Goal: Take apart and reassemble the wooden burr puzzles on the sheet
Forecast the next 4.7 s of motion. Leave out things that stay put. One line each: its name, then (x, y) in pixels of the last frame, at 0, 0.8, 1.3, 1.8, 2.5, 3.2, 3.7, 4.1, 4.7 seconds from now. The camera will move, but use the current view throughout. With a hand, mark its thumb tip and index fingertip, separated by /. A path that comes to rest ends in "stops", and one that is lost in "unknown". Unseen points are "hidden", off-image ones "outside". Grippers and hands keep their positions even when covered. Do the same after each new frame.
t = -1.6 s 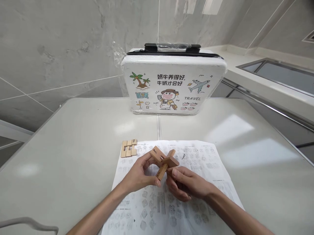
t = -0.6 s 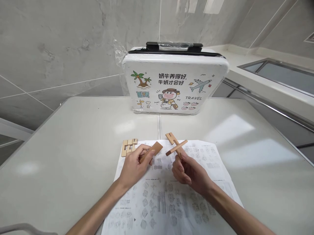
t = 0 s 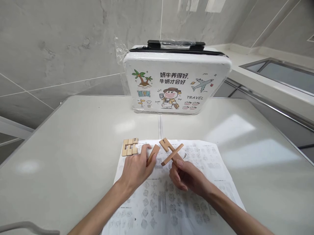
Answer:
flat wooden plank with side notch: (153, 154) hidden hidden hidden hidden hidden hidden hidden (149, 163)
flat wooden plank with side notch: (171, 150) (166, 158) (165, 166) (164, 165) (162, 161) (159, 158) (161, 172) (161, 165) (161, 162)
flat wooden plank with closed slot: (172, 155) (169, 163) (164, 169) (168, 172) (171, 172) (176, 172) (172, 161) stops
left hand: (154, 154)/(150, 149) (151, 148)/(153, 158) (155, 151)/(153, 164) (155, 150)/(153, 165) (153, 149)/(150, 164) (146, 144)/(144, 160) (161, 154)/(155, 164) (168, 149)/(161, 153) (167, 145)/(162, 148)
right hand: (176, 160)/(179, 184) (172, 168)/(181, 195) (170, 180)/(163, 155) (171, 178)/(171, 161) (174, 172)/(171, 158) (173, 168)/(169, 156) (174, 159)/(171, 148) stops

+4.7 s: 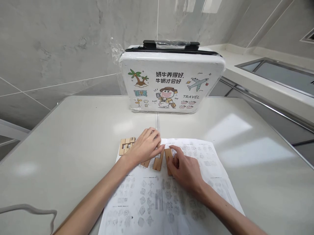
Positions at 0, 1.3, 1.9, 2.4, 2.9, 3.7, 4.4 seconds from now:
flat wooden plank with side notch: (146, 163) hidden (138, 141) stops
flat wooden plank with side notch: (158, 161) (142, 150) (144, 143) stops
flat wooden plank with closed slot: (169, 161) (148, 148) (151, 141) stops
left hand: (163, 145)/(159, 147) (159, 162)/(156, 150) (159, 179)/(155, 188) (160, 178)/(156, 186) (159, 177)/(155, 185) (159, 178)/(155, 186) (154, 166)/(148, 175)
right hand: (171, 158)/(169, 149) (165, 166)/(156, 157) (167, 169)/(160, 173) stops

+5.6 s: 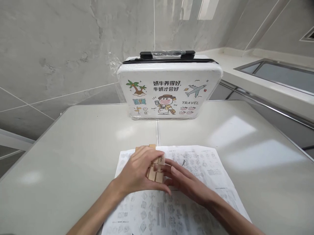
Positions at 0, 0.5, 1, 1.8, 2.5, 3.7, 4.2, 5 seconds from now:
small pale notched wooden bar: (152, 171) (163, 167) (158, 163) (161, 164) (163, 166) (164, 177) (168, 179) (158, 163)
small pale notched wooden bar: (159, 171) (169, 168) (169, 159) (170, 164) hidden hidden hidden hidden
small pale notched wooden bar: hidden (176, 176) (179, 162) (188, 158) (173, 161) (166, 172) (165, 171) (157, 160)
left hand: (171, 193)/(165, 155) (173, 187)/(169, 157) (166, 182)/(161, 151) (169, 178)/(162, 152) (170, 179)/(163, 154) (165, 173)/(168, 165) (173, 190)/(169, 163) (166, 171)/(158, 154)
right hand: (169, 168)/(157, 163) (172, 162)/(160, 163) (170, 161)/(171, 165) (185, 152)/(180, 159) (179, 158)/(167, 164) (170, 166)/(169, 170) (172, 161)/(169, 166) (174, 161)/(173, 160)

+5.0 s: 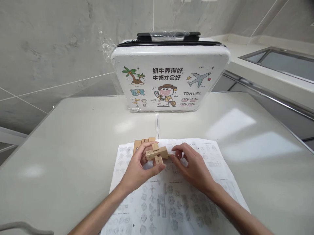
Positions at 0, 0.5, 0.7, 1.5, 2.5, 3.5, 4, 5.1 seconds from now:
small pale notched wooden bar: (158, 156) (166, 164) (164, 162) (159, 157) (166, 165) (167, 166) (166, 166) (183, 140)
small pale notched wooden bar: hidden hidden hidden (171, 161) (172, 162) (170, 161) (171, 162) (184, 139)
small pale notched wooden bar: (156, 153) (165, 157) (163, 156) (157, 151) (163, 158) (162, 159) (160, 160) (183, 137)
left hand: (166, 165)/(157, 147) (166, 165)/(166, 151) (160, 157)/(163, 148) (156, 153)/(158, 145) (162, 163)/(165, 151) (173, 176)/(167, 150) (173, 173)/(167, 150) (158, 153)/(155, 141)
right hand: (173, 154)/(173, 153) (172, 160)/(170, 157) (173, 158)/(170, 153) (174, 152)/(169, 155) (170, 157)/(168, 169) (170, 159)/(170, 167) (176, 157)/(173, 168) (184, 143)/(180, 150)

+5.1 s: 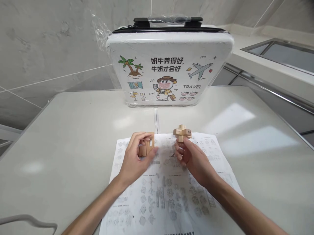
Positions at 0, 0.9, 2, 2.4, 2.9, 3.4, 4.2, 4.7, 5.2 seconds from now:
flat wooden plank with side notch: (144, 148) (144, 148) (151, 152) (153, 152) (156, 147) (160, 146) (161, 150) (173, 157) (173, 158)
flat wooden plank with closed slot: (151, 144) (151, 144) (158, 152) (165, 152) (170, 146) (175, 146) (172, 151) (164, 159) (165, 161)
small pale notched wooden bar: (182, 133) (202, 132) stops
small pale notched wooden bar: (183, 133) (202, 133) stops
small pale notched wooden bar: (182, 131) (202, 134) (201, 132) stops
left hand: (156, 147)/(153, 136) (157, 158)/(152, 131) (154, 169)/(154, 136) (157, 165)/(149, 150) (154, 153)/(153, 155) (150, 142)/(145, 158) (154, 146)/(149, 161) (162, 153)/(157, 167) (162, 155)/(159, 169)
right hand: (182, 137)/(178, 144) (202, 132)/(201, 138) (161, 164)/(157, 142) (163, 160)/(164, 140) (166, 157)/(173, 134) (175, 167)/(181, 133) (170, 176)/(175, 140) (164, 179)/(169, 146) (164, 182)/(169, 147)

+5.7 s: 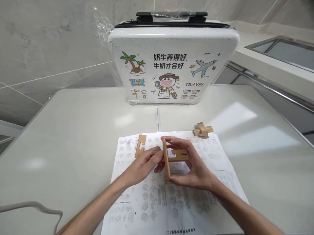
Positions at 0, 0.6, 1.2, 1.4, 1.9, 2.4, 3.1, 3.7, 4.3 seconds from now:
flat wooden plank with side notch: (140, 146) (141, 154) (155, 161) (158, 158) (185, 129) (164, 142) (163, 145) (161, 142) (165, 139)
flat wooden plank with side notch: (174, 155) (146, 129) (163, 141) (159, 139) (153, 133) (156, 143) (165, 143) (163, 142) (164, 139)
flat wooden plank with closed slot: (166, 159) (141, 132) (158, 145) (156, 141) (149, 134) (155, 138) (163, 145) (163, 141) (166, 137)
left hand: (163, 152)/(161, 166) (139, 130)/(142, 145) (154, 142)/(154, 154) (152, 141)/(154, 151) (145, 138)/(148, 144) (153, 146)/(157, 146) (154, 148)/(157, 152) (155, 148)/(153, 155) (156, 147)/(156, 150)
right hand: (166, 179)/(170, 142) (165, 165)/(165, 140) (163, 161)/(159, 160) (164, 158)/(162, 157) (188, 132)/(186, 141) (173, 151)/(166, 155) (165, 151)/(161, 160) (165, 147)/(160, 158) (173, 142)/(164, 151)

